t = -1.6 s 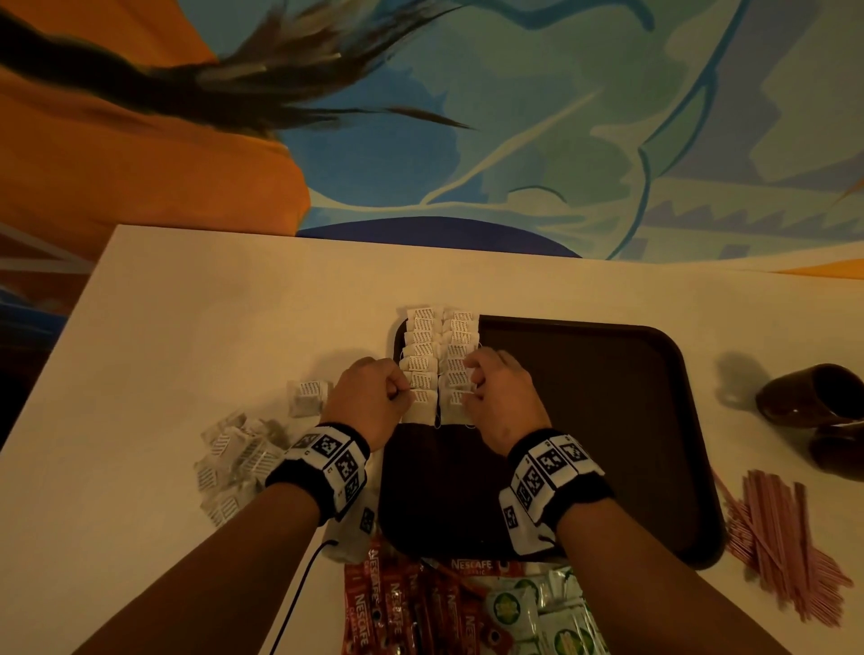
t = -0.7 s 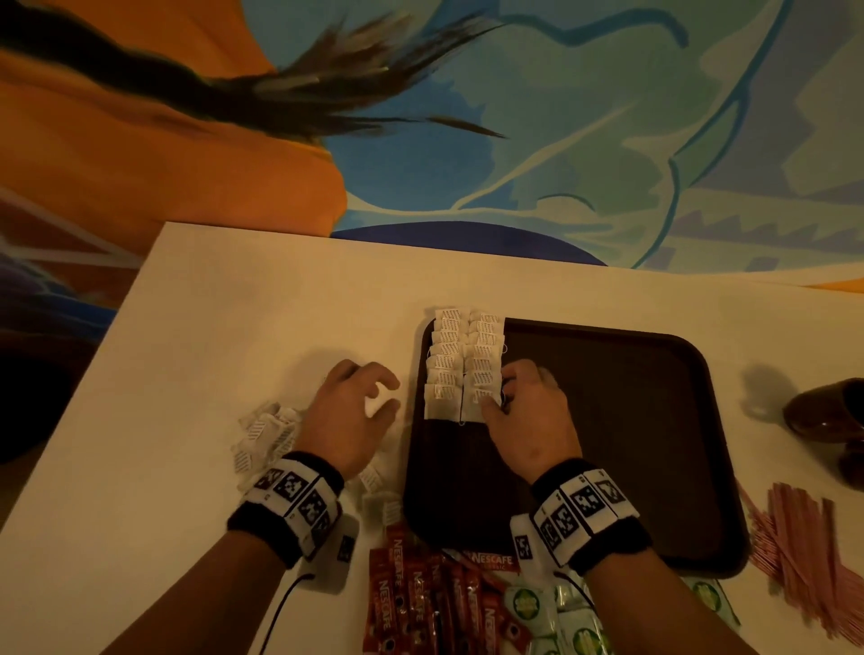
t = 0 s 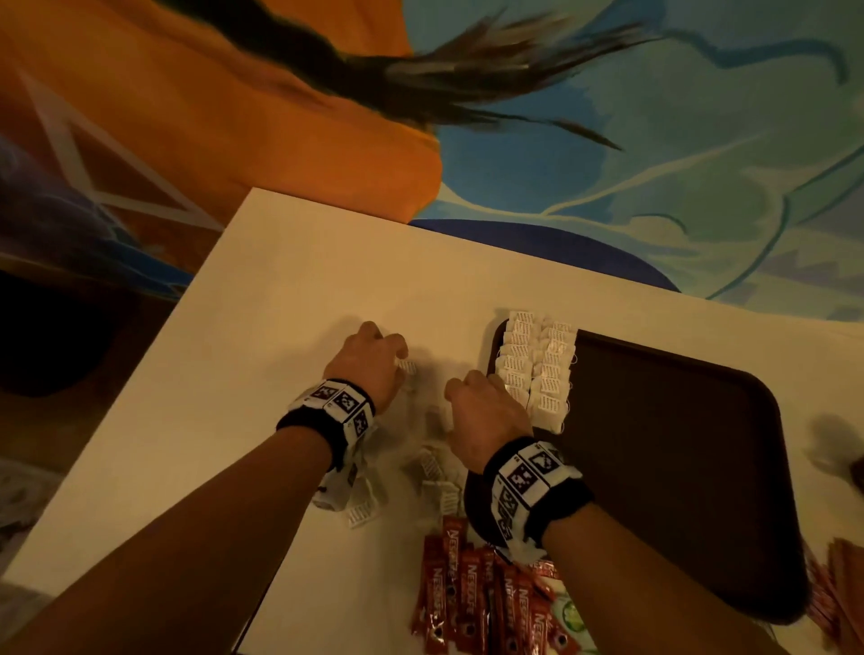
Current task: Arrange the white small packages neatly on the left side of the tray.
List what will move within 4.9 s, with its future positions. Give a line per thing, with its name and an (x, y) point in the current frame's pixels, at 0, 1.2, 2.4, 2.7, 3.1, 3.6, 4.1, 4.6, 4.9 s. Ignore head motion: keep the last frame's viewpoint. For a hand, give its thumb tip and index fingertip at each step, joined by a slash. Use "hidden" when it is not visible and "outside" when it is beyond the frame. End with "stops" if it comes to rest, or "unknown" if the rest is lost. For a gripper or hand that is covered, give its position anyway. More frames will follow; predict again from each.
white tea bag: (400, 361) (481, 432) (514, 417) (513, 419) (506, 418) stops
white tea bag: hidden (524, 453) (546, 426) stops
left hand: (403, 370)/(403, 356) (472, 426)/(477, 428) (504, 412)/(508, 400) (497, 425)/(512, 410) (480, 416)/(493, 394) (358, 467)/(360, 454) (400, 470)/(417, 450) (403, 466)/(404, 459) (409, 449)/(415, 450)
right hand: (452, 424)/(450, 394) (534, 450)/(536, 445) (559, 425)/(569, 402) (548, 438)/(541, 418) (540, 442)/(541, 412) (445, 483)/(442, 461) (437, 481)/(438, 456) (432, 497)/(431, 481) (440, 475)/(441, 464)

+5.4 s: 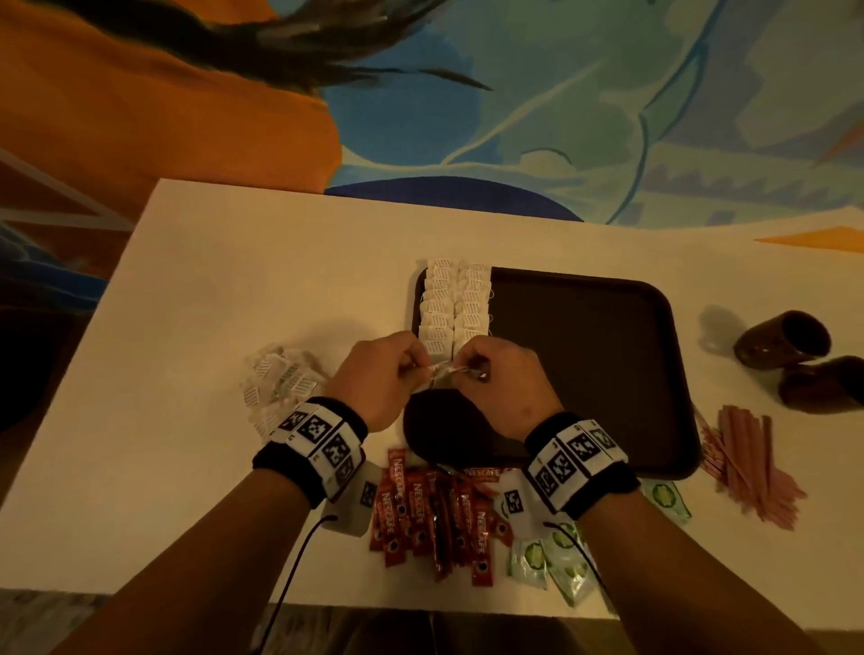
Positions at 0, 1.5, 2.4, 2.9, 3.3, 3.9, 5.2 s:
left hand: (425, 368)/(426, 362) (434, 381)/(442, 367) (408, 377)/(420, 361) (391, 384)/(404, 367) (381, 390)/(392, 373) (264, 403)/(265, 385) (279, 413)/(276, 412)
right hand: (452, 376)/(455, 370) (472, 379)/(475, 365) (473, 335)/(478, 329) (468, 314)/(476, 304) (469, 307)/(476, 303) (370, 365)/(369, 350) (340, 391)/(342, 390)

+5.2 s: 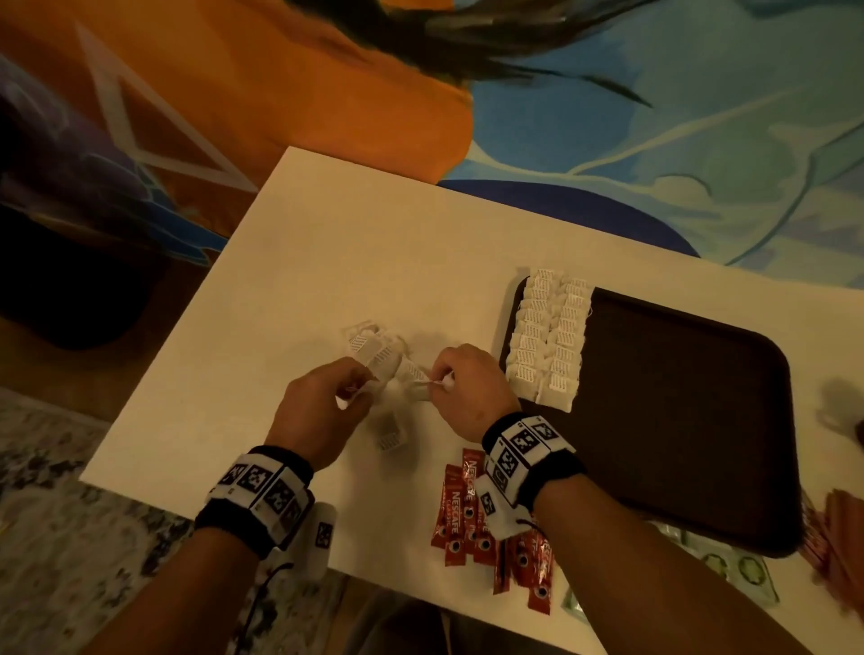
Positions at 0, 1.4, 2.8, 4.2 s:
white tea bag: (365, 390) (527, 400) (518, 395) (518, 395)
white tea bag: (420, 386) (559, 416) (559, 402) (552, 406)
left hand: (374, 390)/(373, 389) (526, 397)/(533, 389) (495, 402)/(507, 393) (391, 371)/(386, 357)
right hand: (431, 381)/(433, 380) (570, 412)/(571, 404) (552, 402)/(570, 389) (430, 394)/(436, 389)

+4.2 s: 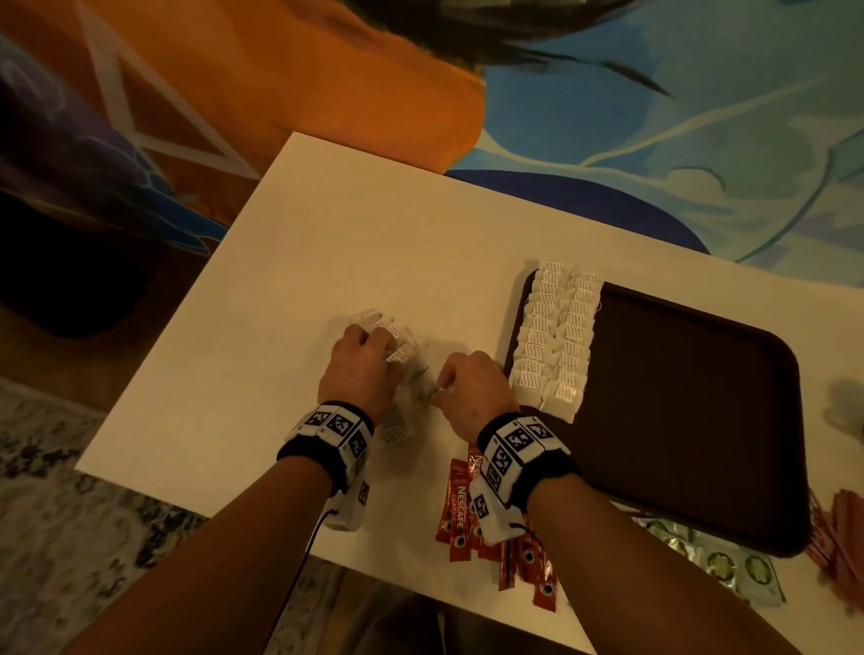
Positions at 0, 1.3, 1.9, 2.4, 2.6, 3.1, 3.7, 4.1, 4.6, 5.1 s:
white tea bag: (400, 354) (528, 415) (525, 406) (526, 405) (527, 404) (525, 403) (525, 403) (525, 403) (525, 403) hidden
white tea bag: (424, 390) (563, 428) (559, 417) (558, 415) (562, 414) (562, 415) (562, 415) (562, 415) (562, 415) hidden
white tea bag: hidden hidden hidden hidden hidden hidden (370, 388) (392, 390) (520, 428) (530, 432)
white tea bag: hidden hidden hidden hidden hidden hidden (393, 429) (457, 404) (581, 451) (574, 442)
left hand: (397, 363)/(391, 349) (531, 407)/(536, 404) (522, 417)/(531, 398) (519, 420)/(534, 398) (522, 419)/(534, 398) (381, 396)/(382, 380) (364, 387)/(349, 392) (400, 382)/(391, 388) (517, 425)/(522, 419) (523, 419)/(532, 417)
right hand: (436, 387)/(442, 382) (571, 423)/(565, 396) (563, 438)/(559, 418) (561, 434)/(557, 414) (555, 430)/(559, 411) (437, 414)/(439, 391) (396, 429)/(395, 411) (464, 410)/(461, 389) (577, 453)/(567, 430) (581, 438)/(574, 428)

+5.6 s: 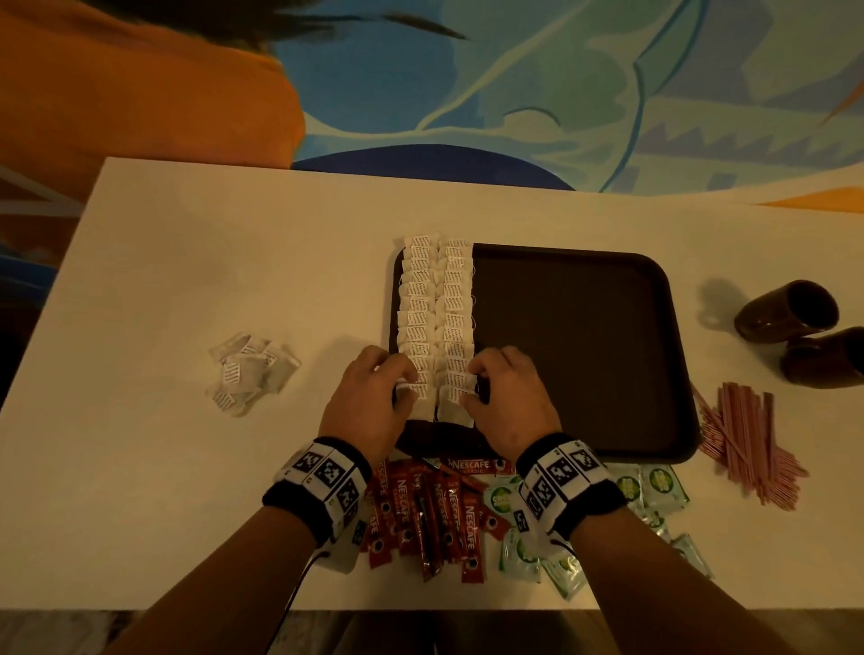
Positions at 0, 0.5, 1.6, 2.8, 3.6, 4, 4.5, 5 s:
white tea bag: hidden hidden hidden (221, 376) (226, 381) (354, 372) (423, 415) (421, 405)
white tea bag: hidden hidden hidden (273, 371) (278, 370) (387, 368) (466, 415) (455, 406)
left hand: (411, 393)/(415, 382) (411, 414)/(420, 401) (409, 396)/(419, 387) (237, 384)/(218, 375) (218, 378)/(209, 381) (346, 371)/(344, 367) (414, 404)/(419, 399) (410, 402)/(417, 386)
right hand: (466, 395)/(469, 372) (454, 417)/(448, 399) (450, 399)/(444, 382) (291, 375)/(291, 349) (291, 360)/(291, 357) (399, 369)/(398, 368) (478, 404)/(477, 401) (470, 403)/(473, 388)

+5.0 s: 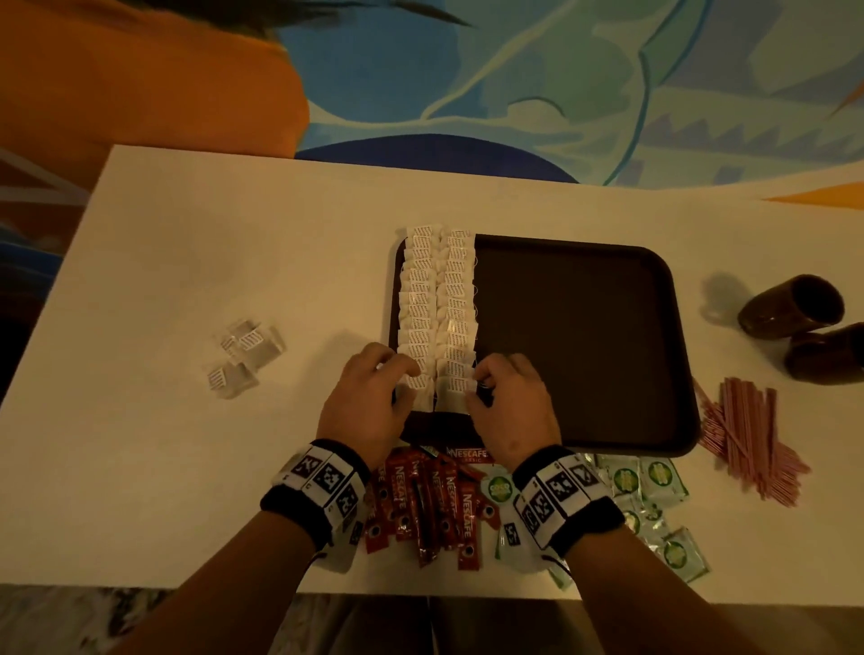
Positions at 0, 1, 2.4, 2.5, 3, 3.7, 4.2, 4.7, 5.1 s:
white tea bag: (454, 394) (452, 385) (435, 384) hidden hidden hidden hidden hidden hidden
white tea bag: (231, 378) (231, 378) (226, 390) (255, 393) (413, 407) (426, 397) (426, 398) (423, 399) (417, 400)
white tea bag: (259, 346) (259, 346) (257, 364) (287, 370) (464, 406) (458, 399) stops
left hand: (409, 390)/(416, 374) (407, 390)/(420, 373) (203, 390)/(200, 387) (214, 394)/(215, 388) (404, 396)/(411, 385) (418, 391)/(432, 381) (419, 405)/(427, 391) (411, 402)/(422, 390) (237, 338)/(206, 336)
right hand: (469, 392)/(472, 377) (448, 394)/(443, 376) (257, 357)/(275, 357) (280, 365)/(295, 364) (468, 398)/(471, 394) (468, 391)/(474, 389) (459, 401)/(457, 386) (452, 405)/(452, 393) (451, 400)/(454, 383)

